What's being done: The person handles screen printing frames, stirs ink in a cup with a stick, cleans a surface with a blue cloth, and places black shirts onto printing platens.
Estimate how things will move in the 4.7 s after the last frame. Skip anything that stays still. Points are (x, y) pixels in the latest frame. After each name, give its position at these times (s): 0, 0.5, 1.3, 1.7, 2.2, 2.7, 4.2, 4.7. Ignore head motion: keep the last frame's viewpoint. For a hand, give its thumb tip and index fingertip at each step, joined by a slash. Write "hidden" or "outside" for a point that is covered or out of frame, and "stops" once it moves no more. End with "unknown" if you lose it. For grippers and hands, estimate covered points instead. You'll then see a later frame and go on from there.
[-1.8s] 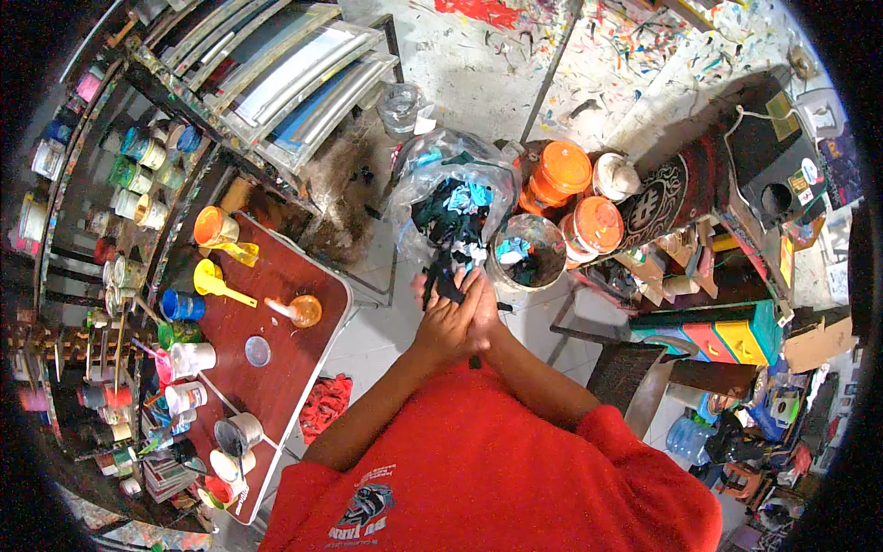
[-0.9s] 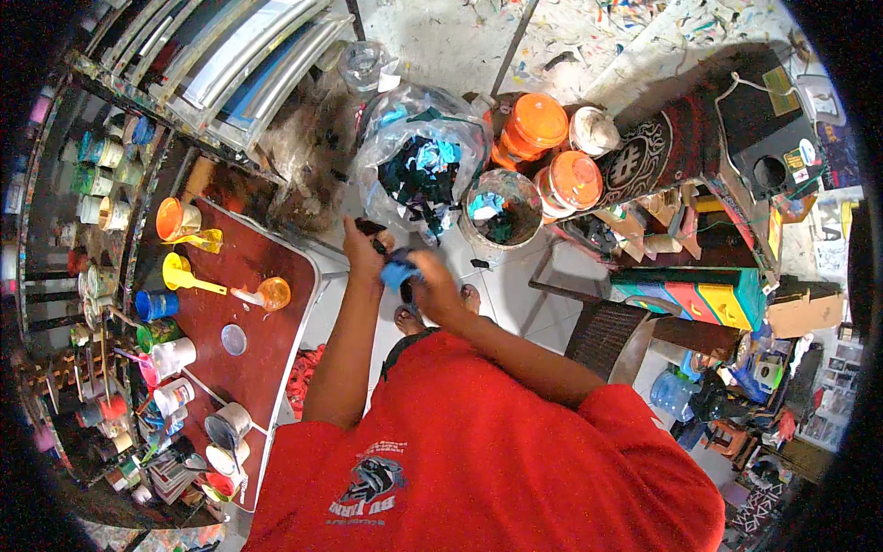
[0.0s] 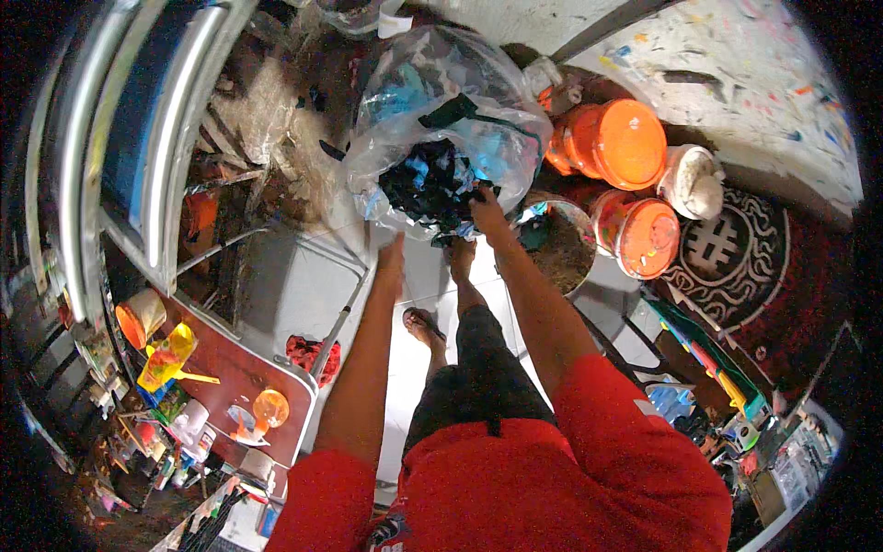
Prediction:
light blue cloth: hidden (469, 201) (457, 475) (474, 460) hidden hidden outside outside
left hand: (402, 233)/(402, 246) (405, 332)/(401, 328) (453, 519)/(447, 499) (350, 521)/(351, 508) (416, 518)/(320, 487) unknown
right hand: (472, 205)/(478, 195) (473, 225)/(478, 237) (482, 452)/(439, 431) (560, 478)/(547, 452) unknown

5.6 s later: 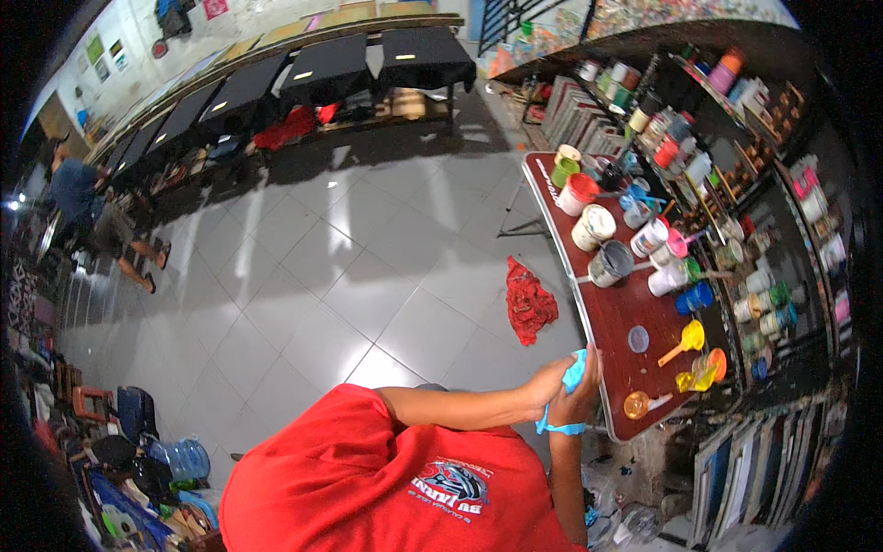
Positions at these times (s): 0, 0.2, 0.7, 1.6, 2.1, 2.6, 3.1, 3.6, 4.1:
light blue cloth: (573, 375) (549, 357) (585, 378) (588, 364) (552, 395) (598, 438) (586, 373) (621, 327) (611, 317)
left hand: (576, 354)/(588, 368) (550, 324)/(562, 338) (573, 342)/(580, 348) (564, 363)/(584, 368) (537, 349)/(585, 372) (542, 387)/(567, 417) (546, 369)/(572, 388) (350, 338)/(354, 350) (354, 300)/(357, 313)
right hand: (572, 372)/(592, 351) (536, 373)/(563, 335) (577, 346)/(578, 316) (583, 372)/(585, 359) (518, 423)/(535, 395) (591, 423)/(592, 420) (581, 379)/(593, 368) (621, 330)/(631, 335) (502, 336)/(499, 346)

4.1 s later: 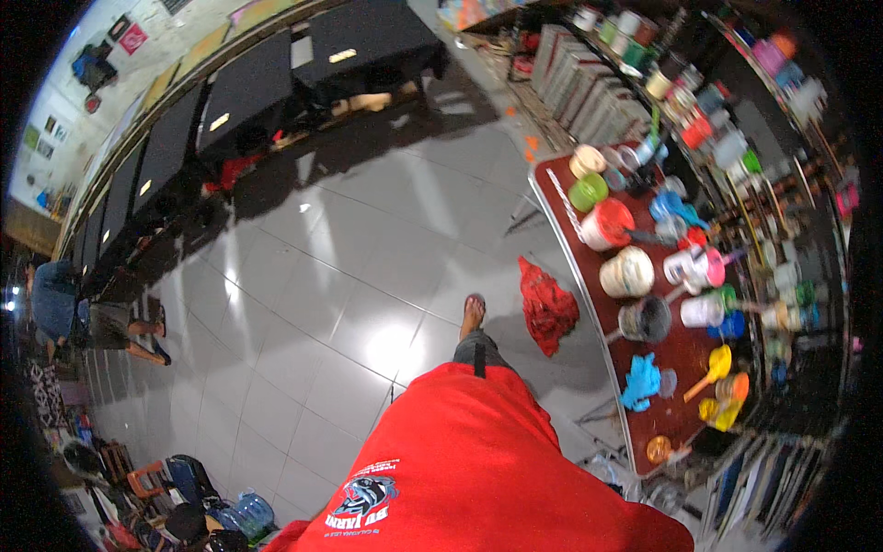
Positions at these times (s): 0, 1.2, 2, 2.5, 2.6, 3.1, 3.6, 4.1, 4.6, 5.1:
black T-shirt with white logo: (370, 48) (370, 48) (367, 48) (369, 49) (370, 52) (377, 59) (380, 69) (379, 74) (379, 86) (391, 99)
left hand: (365, 417)/(371, 417) (351, 105)/(343, 102) (361, 42)/(356, 38) (364, 41)/(357, 39) (363, 48)/(356, 47) (324, 99)/(327, 103) (317, 117)/(313, 122) (322, 141)/(319, 146) (320, 144)/(318, 150) (321, 159)/(318, 162)
right hand: (527, 416)/(524, 416) (393, 75)/(392, 83) (379, 57)/(377, 56) (387, 58)/(384, 59) (389, 60)/(386, 61) (368, 65)/(364, 66) (386, 88)/(382, 90) (453, 98)/(455, 105) (443, 109)/(445, 113) (494, 94)/(487, 96)

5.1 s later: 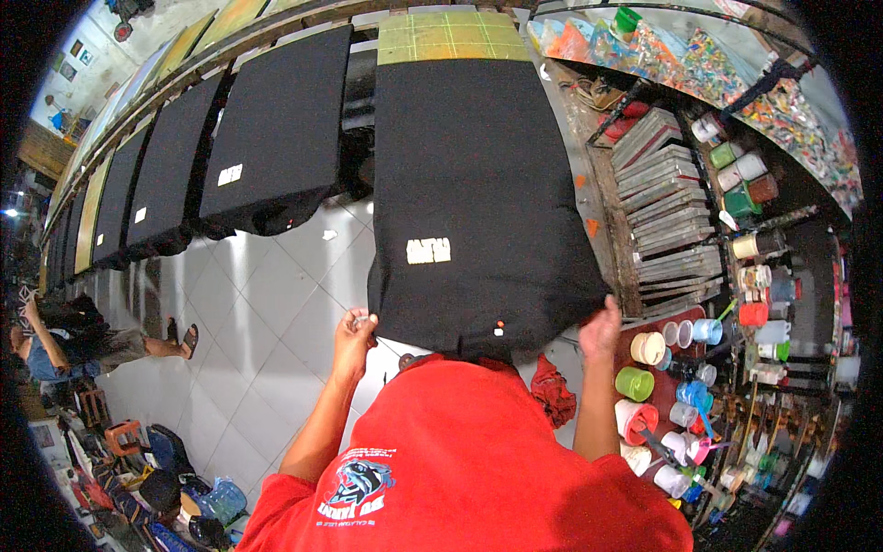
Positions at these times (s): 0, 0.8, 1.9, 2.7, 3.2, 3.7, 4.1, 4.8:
black T-shirt with white logo: (476, 207) (415, 237) (448, 8) (450, 126) (456, 49) outside (457, 113) (459, 160)
left hand: (375, 318)/(369, 314) (94, 173)/(102, 168) (549, 156)/(550, 172) (370, 210)/(369, 208) (285, 1)/(292, 11) outside (358, 206)/(368, 210) (395, 98)/(392, 80)
right hand: (609, 296)/(598, 283) (774, 105)/(757, 100) (287, 77)/(297, 65) (527, 189)/(532, 186) (641, 15)/(631, 13) outside (595, 179)/(590, 175) (532, 114)/(537, 102)

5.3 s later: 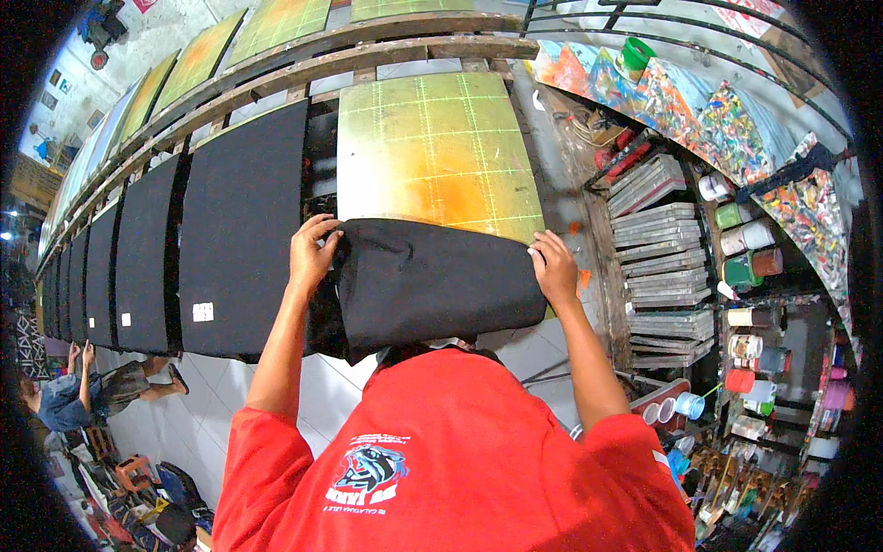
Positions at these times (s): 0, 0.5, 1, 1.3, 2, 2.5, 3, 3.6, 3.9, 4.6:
black T-shirt with white logo: (437, 282) (455, 353) (452, 424) (447, 386) (452, 326) (447, 289) (451, 293) (447, 295) (448, 300) (445, 281)
left hand: (337, 234)/(336, 223) (274, 364)/(273, 357) (316, 459)/(305, 453) (341, 398)/(333, 394) (348, 333)/(341, 336) (336, 262)/(338, 267) (338, 267)/(356, 272) (327, 264)/(354, 266) (329, 239)/(345, 243) (326, 218)/(327, 217)
right hand: (534, 251)/(537, 247) (621, 328)/(621, 328) (597, 432)/(612, 415) (561, 375)/(567, 362) (560, 314)/(564, 304) (550, 238)/(542, 237) (556, 267)/(549, 261) (536, 249)/(531, 241) (545, 235)/(540, 226) (548, 193)/(548, 193)

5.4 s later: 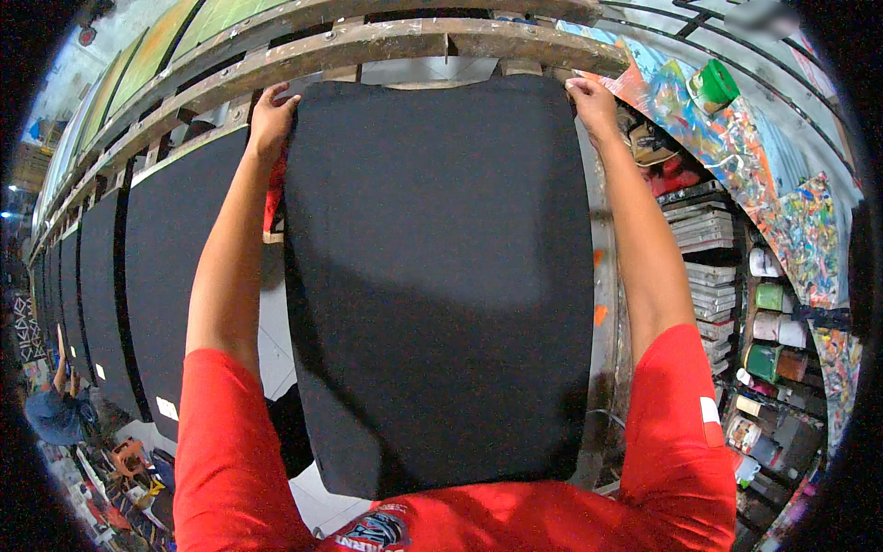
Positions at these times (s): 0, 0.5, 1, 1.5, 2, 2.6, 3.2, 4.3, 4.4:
black T-shirt with white logo: (439, 283) (444, 320) (447, 352) (449, 358) (446, 351) (451, 364) (440, 289) stops
left hand: (294, 96)/(288, 91) (307, 445)/(310, 434) (334, 464)/(346, 457) (318, 458)/(319, 462) (322, 449)/(326, 454) (267, 396)/(270, 395) (310, 110)/(315, 113) (279, 202)/(285, 205) (284, 316)/(282, 303)
right hand: (567, 85)/(567, 84) (608, 397)/(596, 392) (582, 443)/(566, 436) (582, 441)/(581, 440) (586, 436)/(584, 429) (637, 374)/(631, 368) (553, 102)/(549, 107) (596, 170)/(596, 162) (604, 267)/(601, 258)

